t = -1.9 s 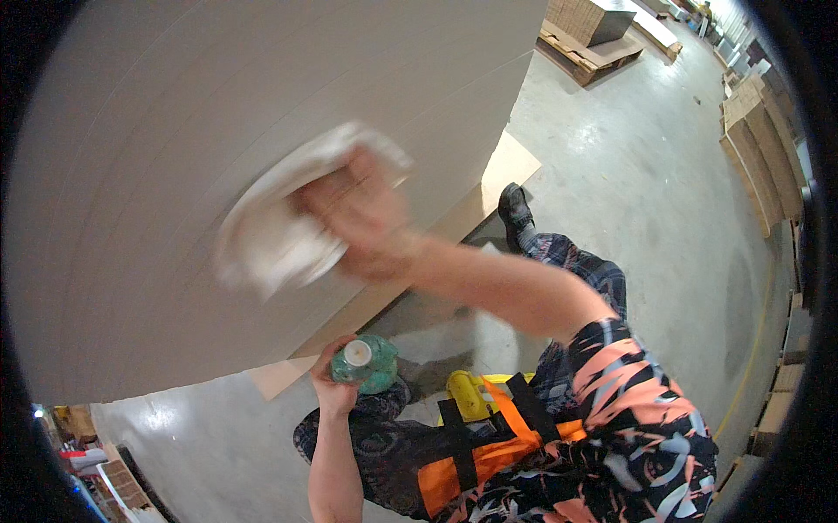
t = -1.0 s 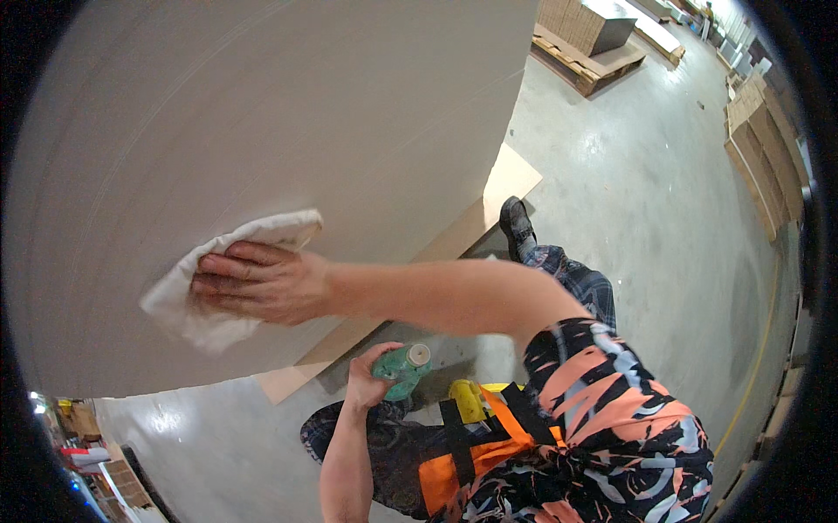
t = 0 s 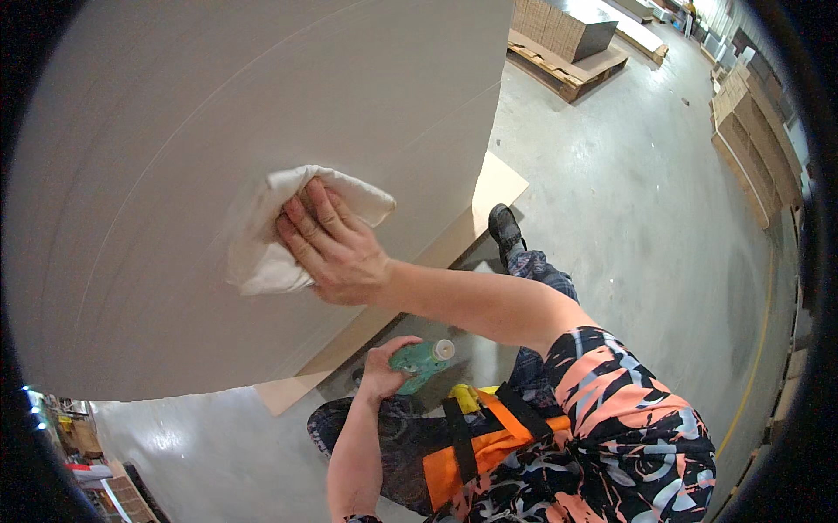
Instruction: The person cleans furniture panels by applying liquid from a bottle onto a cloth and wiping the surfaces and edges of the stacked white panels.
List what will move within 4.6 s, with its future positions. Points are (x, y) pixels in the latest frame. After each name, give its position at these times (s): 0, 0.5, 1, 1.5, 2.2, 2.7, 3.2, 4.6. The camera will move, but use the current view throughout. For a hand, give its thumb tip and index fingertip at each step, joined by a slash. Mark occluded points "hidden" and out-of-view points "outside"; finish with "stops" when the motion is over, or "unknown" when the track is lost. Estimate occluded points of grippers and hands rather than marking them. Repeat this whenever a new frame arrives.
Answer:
white cleaning cloth: (291, 225) (336, 184) (397, 129) (463, 300) (485, 342) (478, 345) (462, 345) (413, 140)
green plastic bottle: (419, 363) (417, 366) (410, 365) (383, 364) (383, 347) (373, 339) (365, 329) (405, 351)
left hand: (417, 370)/(420, 342) (416, 371)/(415, 344) (411, 372)/(405, 345) (387, 368)/(374, 347) (367, 358)/(384, 325) (358, 340)/(380, 308) (346, 340)/(354, 305) (405, 356)/(400, 332)
right hand: (311, 254)/(300, 216) (351, 212)/(353, 167) (383, 169)/(394, 130) (489, 284)/(470, 271) (514, 353)/(475, 316) (506, 348)/(466, 319) (492, 341)/(449, 317) (373, 177)/(379, 155)

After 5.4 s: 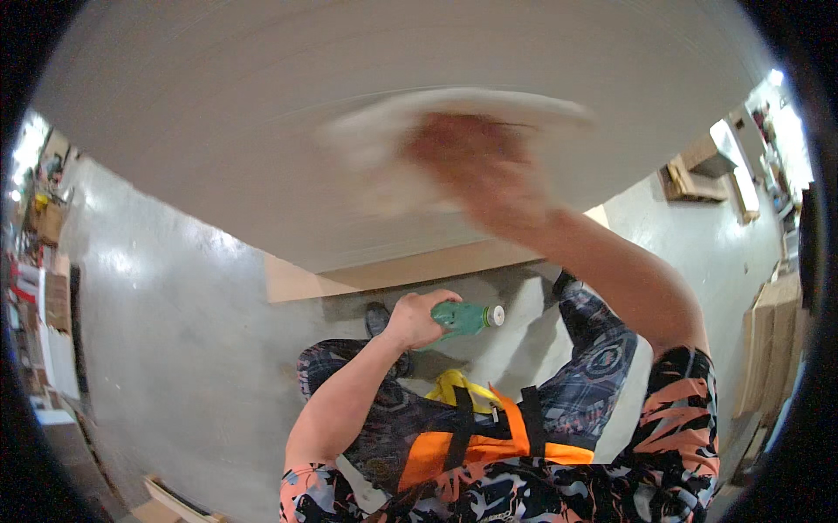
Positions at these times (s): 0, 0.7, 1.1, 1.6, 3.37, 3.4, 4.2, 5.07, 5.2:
white cleaning cloth: (432, 131) (601, 146) (250, 157) (287, 151) (582, 408) (581, 407) (572, 407) (563, 396) (559, 394)
green plastic bottle: (458, 319) (472, 322) (462, 313) (454, 312) (499, 374) (502, 373) (538, 356) (539, 336) (503, 323)
left hand: (451, 324)/(457, 301) (459, 327)/(466, 302) (458, 319)/(461, 293) (452, 318)/(457, 292) (472, 373)/(521, 355) (471, 372)/(522, 354) (512, 348)/(573, 333) (528, 334)/(568, 313) (489, 322)/(512, 296)
right hand: (453, 180)/(418, 153) (583, 180)/(571, 157) (288, 206)/(231, 185) (292, 201)/(251, 175) (582, 441)/(569, 392) (580, 440)/(568, 391) (591, 416)/(567, 379) (583, 404)/(557, 367) (586, 394)/(560, 358)

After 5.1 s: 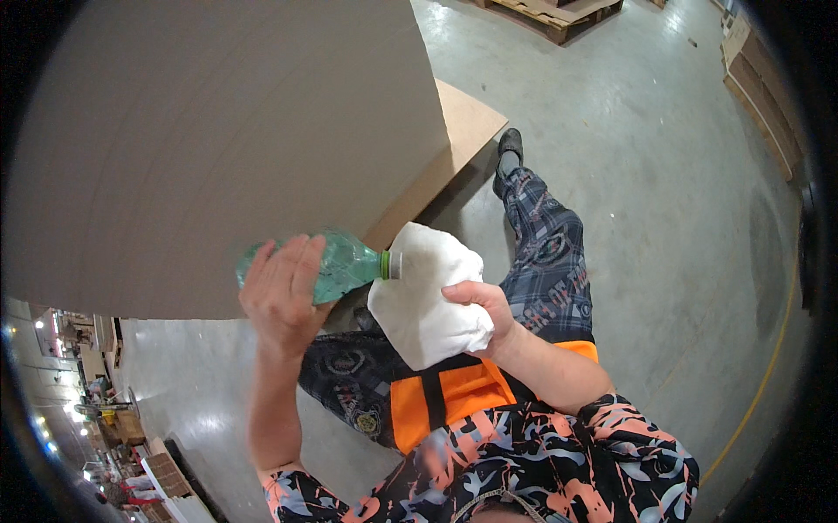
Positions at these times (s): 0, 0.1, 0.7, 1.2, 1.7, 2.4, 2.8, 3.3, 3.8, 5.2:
white cleaning cloth: (427, 294) (420, 294) (341, 138) (335, 200) (363, 179) (377, 136) (253, 307) (302, 287) (309, 261) (274, 321)
green plastic bottle: (321, 268) (342, 271) (356, 294) (367, 311) (365, 312) (367, 318) (329, 333) (314, 326) (292, 333) (282, 343)
left hand: (324, 271)/(317, 242) (336, 276)/(326, 251) (356, 293)/(344, 278) (367, 308)/(357, 293) (363, 311)/(353, 295) (364, 326)/(355, 303) (333, 340)/(318, 319) (319, 334)/(302, 314) (299, 340)/(281, 325) (290, 349)/(271, 336)
right hand: (448, 290)/(409, 273) (445, 280)/(406, 265) (338, 139)/(336, 134) (334, 202)/(326, 191) (358, 208)/(352, 197) (388, 152)/(365, 156) (276, 286)/(257, 304) (317, 280)/(302, 282) (325, 259)/(312, 260) (292, 310)/(273, 318)

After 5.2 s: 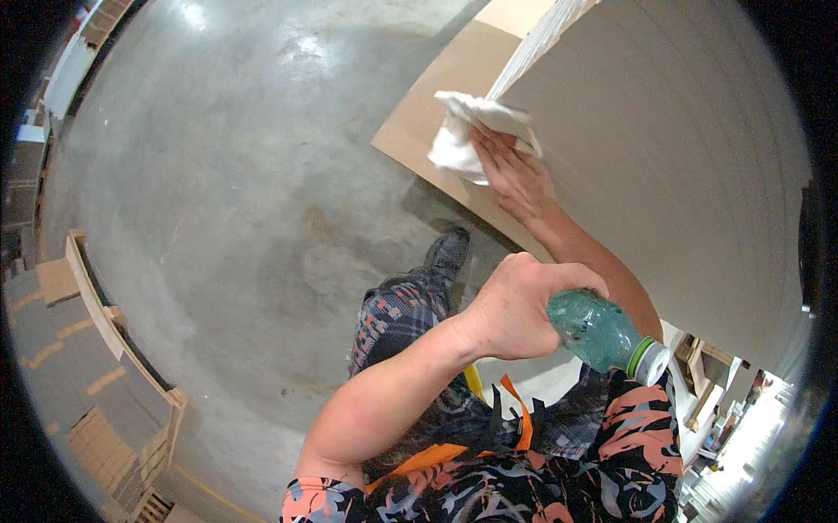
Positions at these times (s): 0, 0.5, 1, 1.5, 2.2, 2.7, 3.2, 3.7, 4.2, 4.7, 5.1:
white cleaning cloth: (469, 133) (478, 165) (627, 278) (621, 258) (620, 293) (651, 325) (662, 452) (621, 445) (607, 411) (634, 435) (611, 428)
green plastic bottle: (600, 332) (601, 324) (586, 315) (590, 310) (600, 339) (576, 307) (583, 440) (564, 467) (571, 448) (574, 466) (565, 473)
left hand: (571, 324)/(599, 295) (571, 315)/(604, 287) (584, 321)/(604, 288) (607, 301)/(600, 268) (611, 337)/(599, 316) (579, 304)/(598, 276) (595, 431)/(607, 423) (577, 462)/(581, 449) (556, 455)/(586, 417) (590, 484)/(632, 413) (573, 461)/(615, 399)
right hand: (496, 167)/(477, 134) (490, 193)/(483, 163) (617, 296)/(617, 277) (604, 259)/(627, 260) (625, 284)/(619, 278) (649, 339)/(653, 329) (653, 476)/(673, 436) (617, 464)/(631, 437) (544, 475)/(594, 446) (559, 477)/(590, 444) (557, 482)/(577, 451)

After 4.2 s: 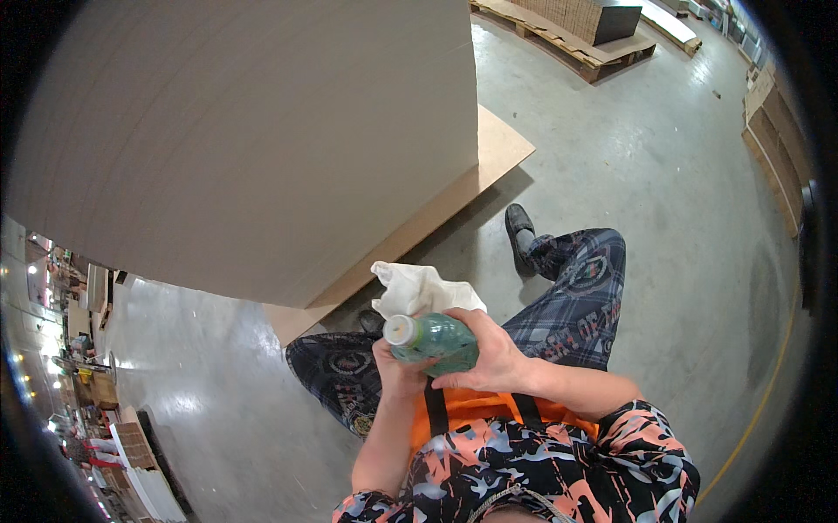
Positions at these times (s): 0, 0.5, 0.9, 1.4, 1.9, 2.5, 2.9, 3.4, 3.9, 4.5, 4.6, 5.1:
white cleaning cloth: (426, 290) (393, 294) (409, 305) (451, 292) (402, 310) (411, 325) (429, 322) (426, 316) (423, 315) (419, 313) (416, 314) (271, 326)
green plastic bottle: (436, 343) (493, 334) (483, 351) (458, 359) (478, 316) (458, 257) (446, 227) (420, 212) (427, 210) (418, 213) (420, 227) (522, 228)
left hand: (442, 357)/(420, 316) (391, 366)/(376, 292) (397, 362)/(368, 302) (442, 357)/(434, 315) (376, 318)/(397, 303) (412, 341)/(414, 315) (419, 336)/(418, 307) (409, 329)/(414, 298) unknown
right hand: (440, 381)/(449, 317) (486, 359)/(477, 307) (482, 366)/(463, 330) (463, 370)/(446, 333) (496, 320)/(467, 290) (450, 277)/(424, 264) (435, 254)/(412, 238) (409, 246)/(390, 229) (418, 242)/(400, 229) (408, 245)/(391, 234) (412, 259)/(393, 248) (523, 228)/(513, 191)

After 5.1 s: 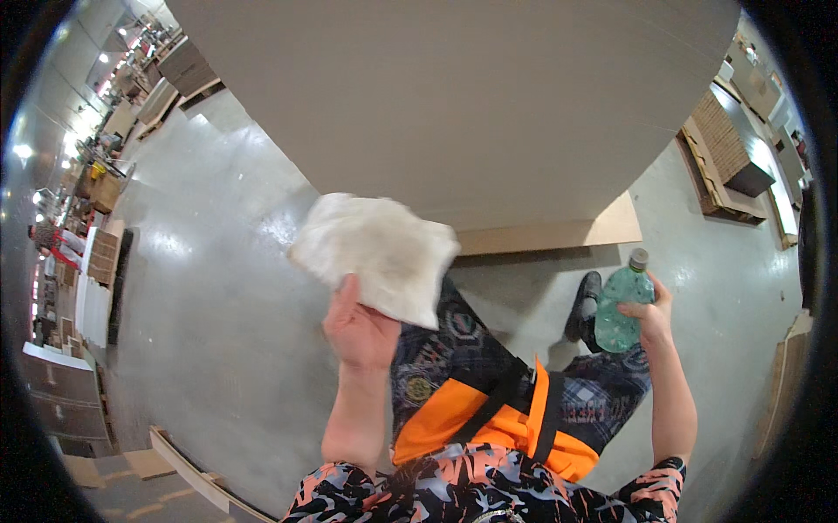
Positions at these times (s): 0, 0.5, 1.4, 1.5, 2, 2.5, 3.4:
white cleaning cloth: (375, 255) (361, 117) (432, 2) (320, 5) (649, 51) (611, 128) (514, 195)
green plastic bottle: (623, 306) (617, 275) (613, 273) (615, 269) (611, 271) (624, 272) (626, 270)
left hand: (349, 278)/(362, 245) (406, 138)/(384, 114) (438, 46)/(441, 9) (358, 36)/outside (628, 91)/(651, 83) (590, 144)/(615, 141) (510, 202)/(524, 195)
right hand: (626, 308)/(634, 272) (625, 279)/(630, 255) (619, 279)/(627, 254) (616, 274)/(625, 251) (611, 274)/(623, 254) (625, 272)/(635, 259) (622, 270)/(636, 256)

